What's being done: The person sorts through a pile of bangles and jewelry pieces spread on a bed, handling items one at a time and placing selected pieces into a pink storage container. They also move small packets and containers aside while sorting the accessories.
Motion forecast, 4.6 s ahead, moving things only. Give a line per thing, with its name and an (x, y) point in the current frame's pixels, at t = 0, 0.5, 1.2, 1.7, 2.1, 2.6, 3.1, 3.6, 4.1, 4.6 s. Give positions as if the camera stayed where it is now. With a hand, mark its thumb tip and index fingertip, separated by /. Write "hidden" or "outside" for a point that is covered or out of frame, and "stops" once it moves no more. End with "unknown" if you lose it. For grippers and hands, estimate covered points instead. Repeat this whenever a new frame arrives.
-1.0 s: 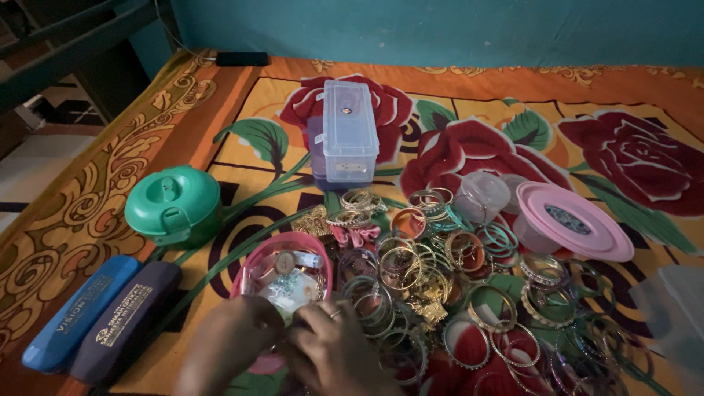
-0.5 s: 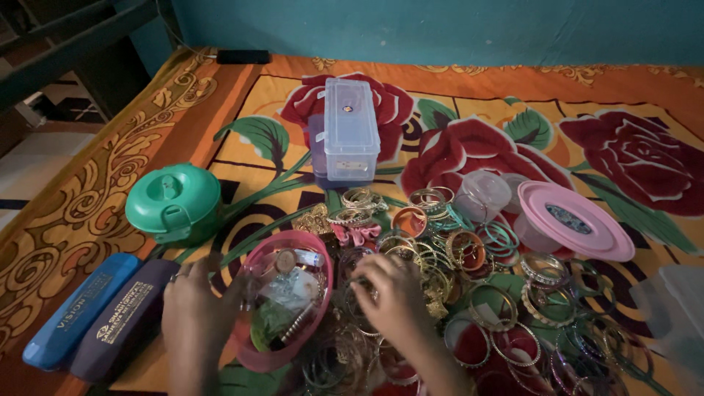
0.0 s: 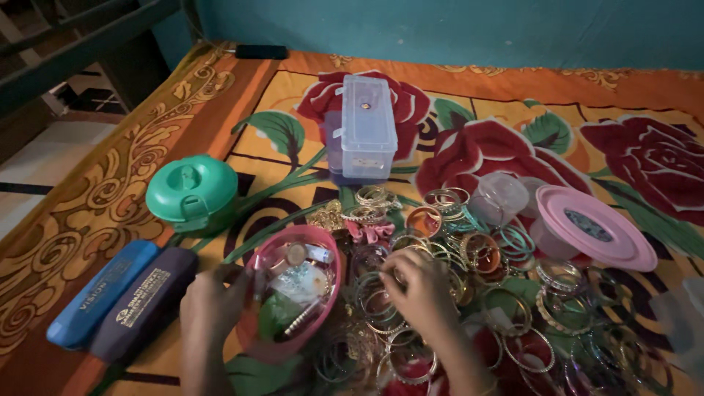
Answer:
pink oval storage container: (288, 293) (254, 295) (274, 281) (266, 281) (263, 282) (268, 279) (273, 276) stops
bunch of teal bangles: (377, 299) (378, 298) hidden hidden (382, 277) (399, 276) (457, 266) (477, 268) hidden hidden
bunch of gold bangles: (430, 266) (430, 266) (430, 266) (430, 266) (430, 266) (430, 266) (430, 266) (430, 266) (440, 276) (464, 285)
left hand: (247, 271)/(239, 273) (208, 269)/(200, 272) (229, 261)/(222, 269) (219, 255)/(215, 261) (215, 254)/(212, 261) (220, 254)/(216, 259) (226, 249)/(221, 257) (353, 268)/(344, 250) (395, 331)/(396, 297) (371, 297)/(366, 288)
right hand: (382, 276)/(386, 272) (386, 275)/(391, 268) (353, 355)/(336, 315) (350, 337)/(336, 313) (348, 330)/(341, 308) (405, 266)/(400, 256) (462, 253)/(457, 240) (475, 256)/(481, 245) (433, 278)/(429, 260) (469, 283)/(477, 273)

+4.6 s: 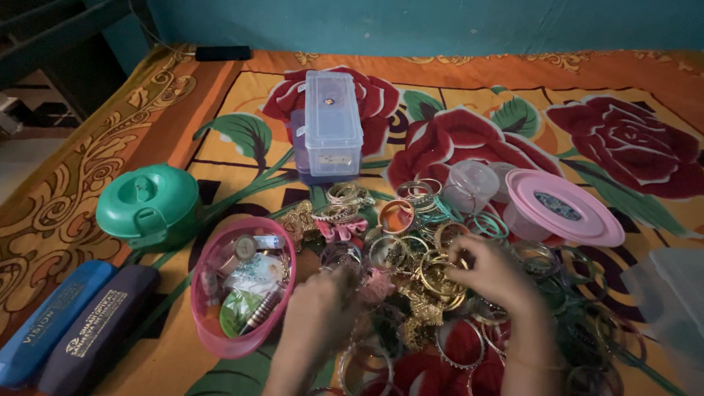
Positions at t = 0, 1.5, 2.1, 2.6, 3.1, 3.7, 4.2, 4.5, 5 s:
pink fabric scrunchie: (341, 229) (341, 229) (331, 228) (385, 220) (400, 217) (301, 229) (283, 254) (273, 269) (257, 291)
bunch of gold bangles: (440, 276) (464, 259) stops
left hand: (351, 297)/(346, 288) (359, 299)/(350, 286) (358, 298)/(354, 289) (367, 297)/(358, 293) (360, 284)/(351, 271) (236, 260)/(236, 257) (241, 275)/(237, 257) (239, 269)/(237, 252) (229, 267)/(220, 254)
right hand: (449, 273)/(456, 263) (356, 268)/(351, 251) (336, 236)/(352, 234) (408, 216)/(404, 214) (425, 203)/(418, 200) (320, 241)/(318, 245) (259, 340)/(257, 312) (260, 345)/(260, 314) (526, 220)/(545, 204)

